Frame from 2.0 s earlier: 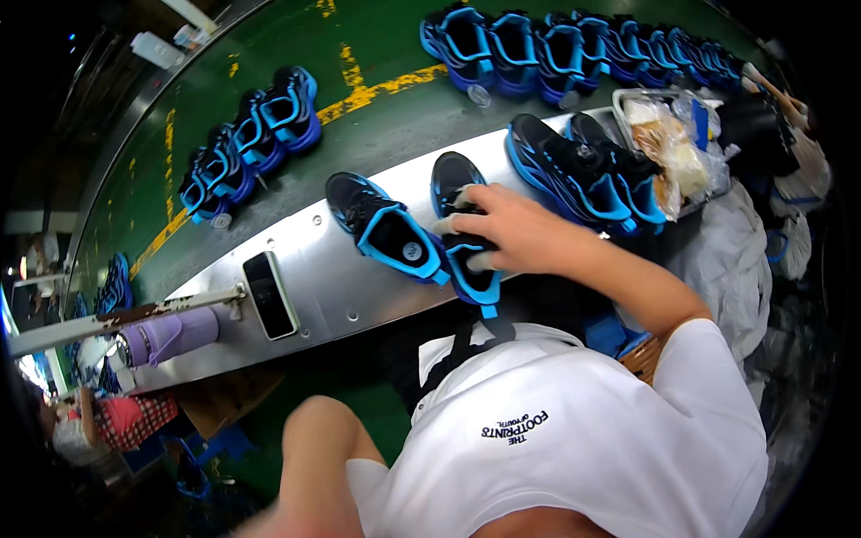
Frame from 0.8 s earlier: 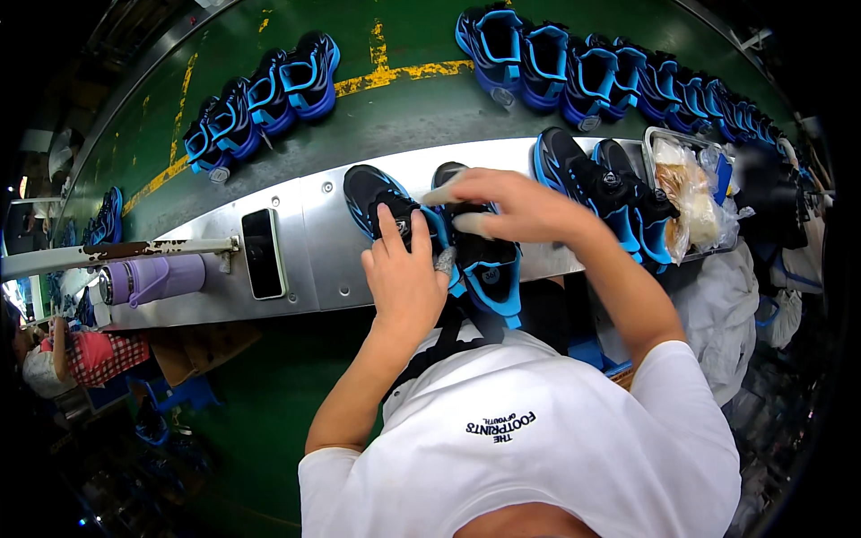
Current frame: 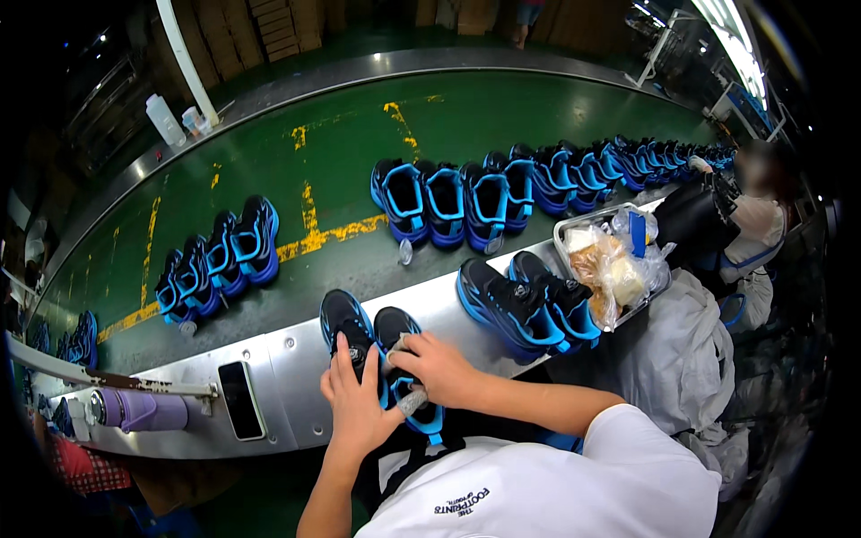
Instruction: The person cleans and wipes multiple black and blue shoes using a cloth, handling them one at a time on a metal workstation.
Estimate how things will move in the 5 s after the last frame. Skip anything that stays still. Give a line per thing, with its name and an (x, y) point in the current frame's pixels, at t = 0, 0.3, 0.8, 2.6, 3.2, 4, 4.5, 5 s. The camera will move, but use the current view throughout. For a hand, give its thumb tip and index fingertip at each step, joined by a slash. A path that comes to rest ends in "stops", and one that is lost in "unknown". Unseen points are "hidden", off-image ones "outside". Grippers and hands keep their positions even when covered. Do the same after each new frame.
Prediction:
black and blue sneaker: (350, 339) (353, 334) (363, 335) (371, 339) stops
black and blue sneaker: (406, 366) (411, 359) (446, 364) (462, 343) (460, 341) (460, 334) (450, 332) (426, 340)
left hand: (415, 400)/(373, 351) (405, 401)/(376, 346) (389, 391)/(375, 345) (359, 351)/(361, 331) (370, 349)/(377, 329) (425, 375)/(432, 372) (438, 373)/(444, 365) (435, 383)/(443, 369)
right hand: (413, 386)/(395, 369) (415, 385)/(397, 368) (420, 402)/(417, 390) (425, 368)/(411, 357) (428, 365)/(413, 348) (430, 365)/(419, 352) (438, 363)/(423, 347) (438, 365)/(419, 348)

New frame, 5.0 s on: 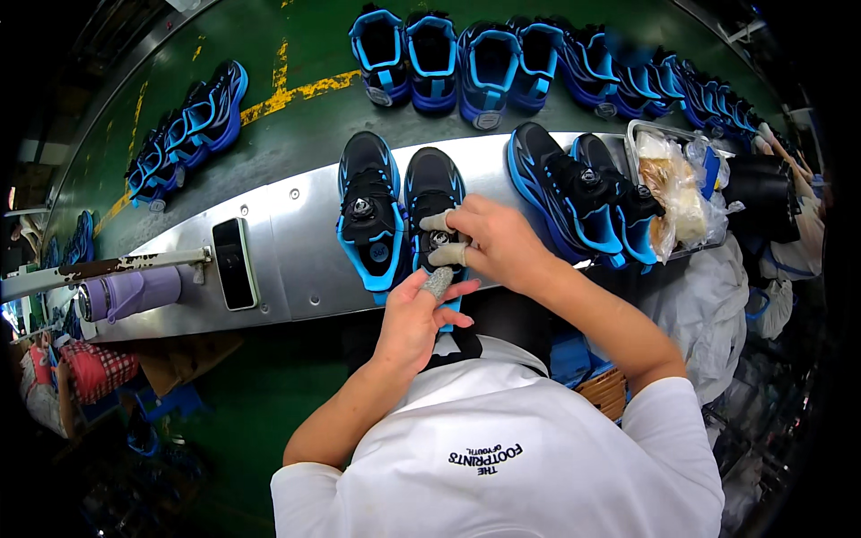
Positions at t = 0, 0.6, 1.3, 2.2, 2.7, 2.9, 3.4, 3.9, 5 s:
black and blue sneaker: (370, 213) (370, 213) (384, 199) (395, 189) (395, 189) (395, 189) (395, 189) (399, 233) (392, 218)
black and blue sneaker: (437, 226) (457, 234) (465, 245) (436, 234) (453, 227) (454, 231) stops
left hand: (442, 280)/(456, 263) (418, 294)/(430, 290) (408, 226)/(400, 215) (429, 258)/(416, 239) (435, 256)/(448, 228) (435, 294)/(448, 277) (412, 237)/(408, 218) (402, 234)/(404, 210) (376, 253)/(392, 263)
right hand: (450, 257)/(429, 230) (443, 244)/(429, 222) (453, 245)/(450, 182) (416, 282)/(414, 209) (454, 271)/(440, 207) (470, 258)/(449, 220) (448, 202)/(440, 179) (361, 161)/(359, 149) (368, 145)/(365, 135)

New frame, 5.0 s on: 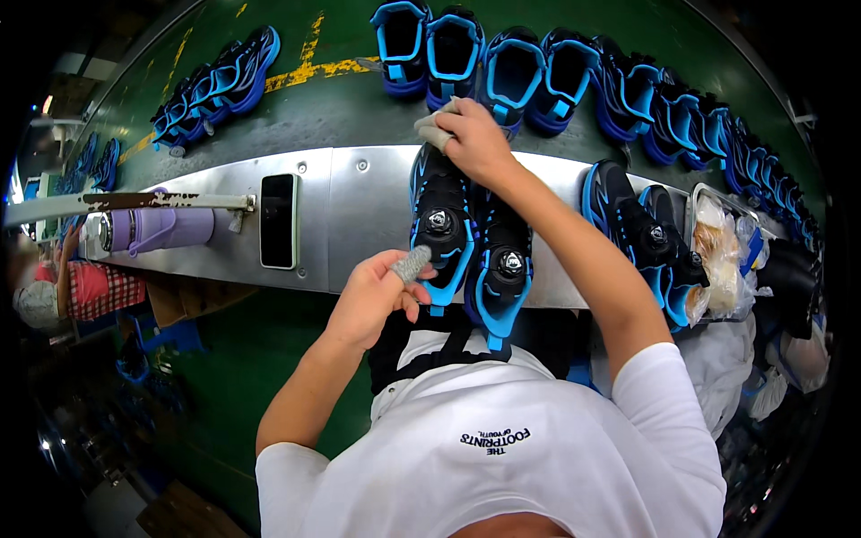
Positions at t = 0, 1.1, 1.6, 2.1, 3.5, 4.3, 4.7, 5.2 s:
black and blue sneaker: (440, 222) (436, 201) (431, 199) (427, 204) (433, 214) (446, 217) (455, 214) (478, 188)
black and blue sneaker: (503, 262) (503, 262) (503, 262) (503, 262) (503, 262) (503, 262) (503, 262) (532, 235)
black and blue sneaker: (511, 78) (511, 78) (511, 78) (511, 78) (511, 78) (511, 78) (511, 78) (496, 65)
left hand: (416, 256)/(428, 267) (406, 246)/(416, 244) (409, 247)/(418, 242) (429, 252)/(439, 253) (436, 224)/(412, 229) (439, 234)/(444, 207) (450, 268)/(454, 238) (494, 305)/(500, 272)
right hand: (427, 137)/(425, 125) (412, 244)/(406, 224) (411, 241)/(401, 227) (430, 238)/(406, 218) (430, 252)/(426, 180) (452, 239)/(437, 180) (456, 180)/(458, 134) (493, 120)/(515, 98)

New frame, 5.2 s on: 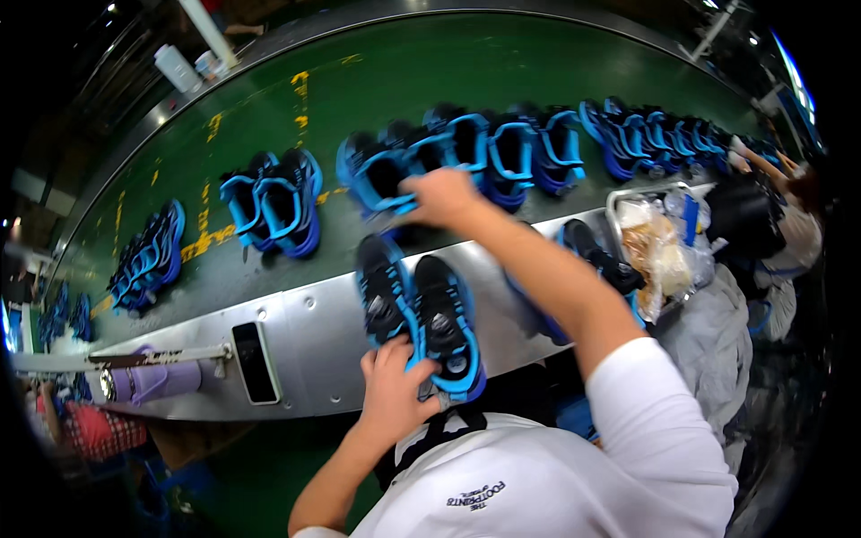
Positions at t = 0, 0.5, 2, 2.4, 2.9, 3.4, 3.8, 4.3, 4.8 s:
black and blue sneaker: (387, 303) (324, 168) (309, 201) stops
black and blue sneaker: (448, 327) (370, 176) (354, 212) stops
black and blue sneaker: (250, 204) (250, 204) (385, 348) (390, 350) (391, 347) (396, 351) (395, 346) (399, 359) (399, 359)
black and blue sneaker: (291, 202) (291, 202) (438, 313) (445, 319) (450, 307) (449, 326) (454, 320) (462, 325) (463, 328)
black and blue sneaker: (377, 175) (451, 125) (435, 162) stops
black and blue sneaker: (425, 161) (492, 134) (484, 170) stops
left hand: (440, 398)/(433, 369) (367, 223)/(361, 198) (380, 345)/(374, 309) (395, 379)/(410, 352) (441, 373)/(412, 333) (418, 352)/(411, 329) (418, 340)/(414, 322) (427, 336)/(425, 320) (432, 338)/(434, 324)
right hand: (390, 228)/(406, 197) (470, 149)/(472, 123) (449, 312)/(425, 295) (476, 343)/(447, 330) (455, 352)/(439, 320) (463, 347)/(443, 340) (470, 337)/(451, 321) (479, 348)/(461, 334) (479, 339)/(465, 322)

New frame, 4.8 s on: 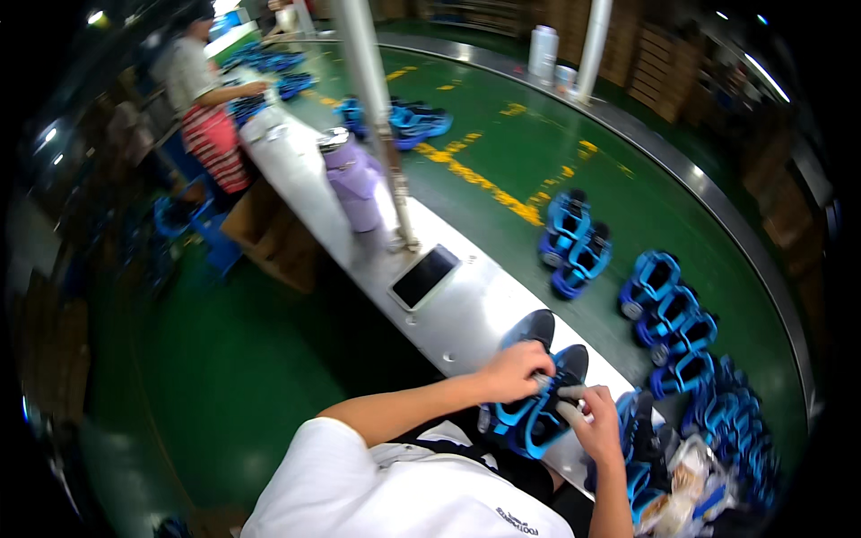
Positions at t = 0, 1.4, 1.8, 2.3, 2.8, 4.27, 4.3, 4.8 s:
black and blue sneaker: (519, 363) (519, 363) (519, 363) (519, 363) (519, 363) (511, 384) (511, 385) (519, 383)
black and blue sneaker: (553, 401) (557, 410) (544, 404) (560, 409) (572, 406) stops
left hand: (539, 382)/(551, 376) (515, 400)/(530, 396) (522, 434)/(530, 440) (537, 433)/(542, 442) (549, 431)/(553, 438) (512, 392)/(529, 377) (511, 393)/(531, 379) (515, 391)/(543, 374)
right hand: (559, 414)/(564, 397) (540, 433)/(547, 411) (536, 430)/(541, 407) (548, 434)/(558, 409) (560, 427)/(569, 404) (520, 310)/(524, 307) (523, 309)/(526, 307) (538, 311)/(537, 309)

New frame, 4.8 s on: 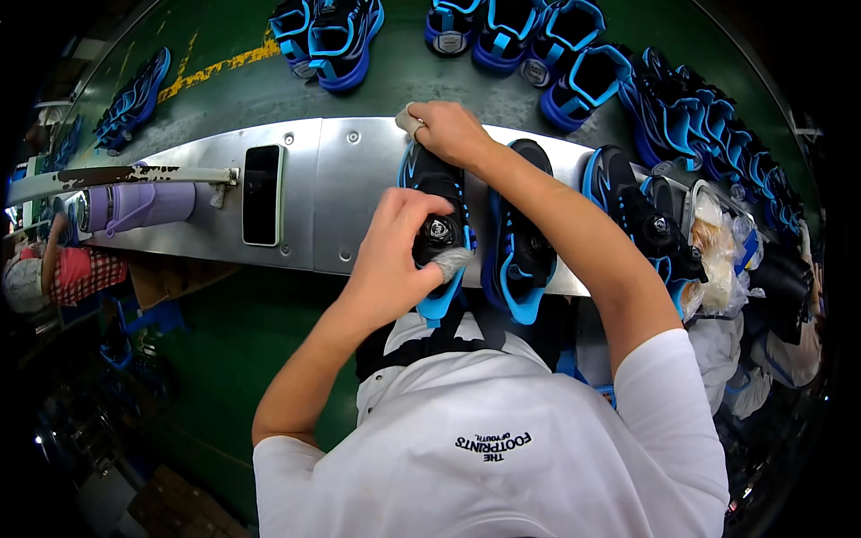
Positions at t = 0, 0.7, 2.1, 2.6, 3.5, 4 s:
black and blue sneaker: (437, 226) (436, 223) (444, 173) (303, 19) (288, 18) (288, 18)
black and blue sneaker: (522, 231) (522, 231) (515, 207) (358, 38) (331, 12) (331, 12)
black and blue sneaker: (455, 22) (455, 22) (442, 5) outside (437, 5) (442, 175)
black and blue sneaker: (506, 31) (506, 31) (510, 18) (502, 11) (494, 33) (520, 208)
left hand: (430, 250)/(451, 206) (446, 250)/(451, 209) (490, 282)/(494, 250) (340, 69)/(329, 55) unknown
right hand: (408, 124)/(407, 121) (406, 125)/(401, 118) (444, 43)/(467, 28) (468, 28)/(473, 17) (444, 31)/(439, 24) (475, 291)/(463, 252)

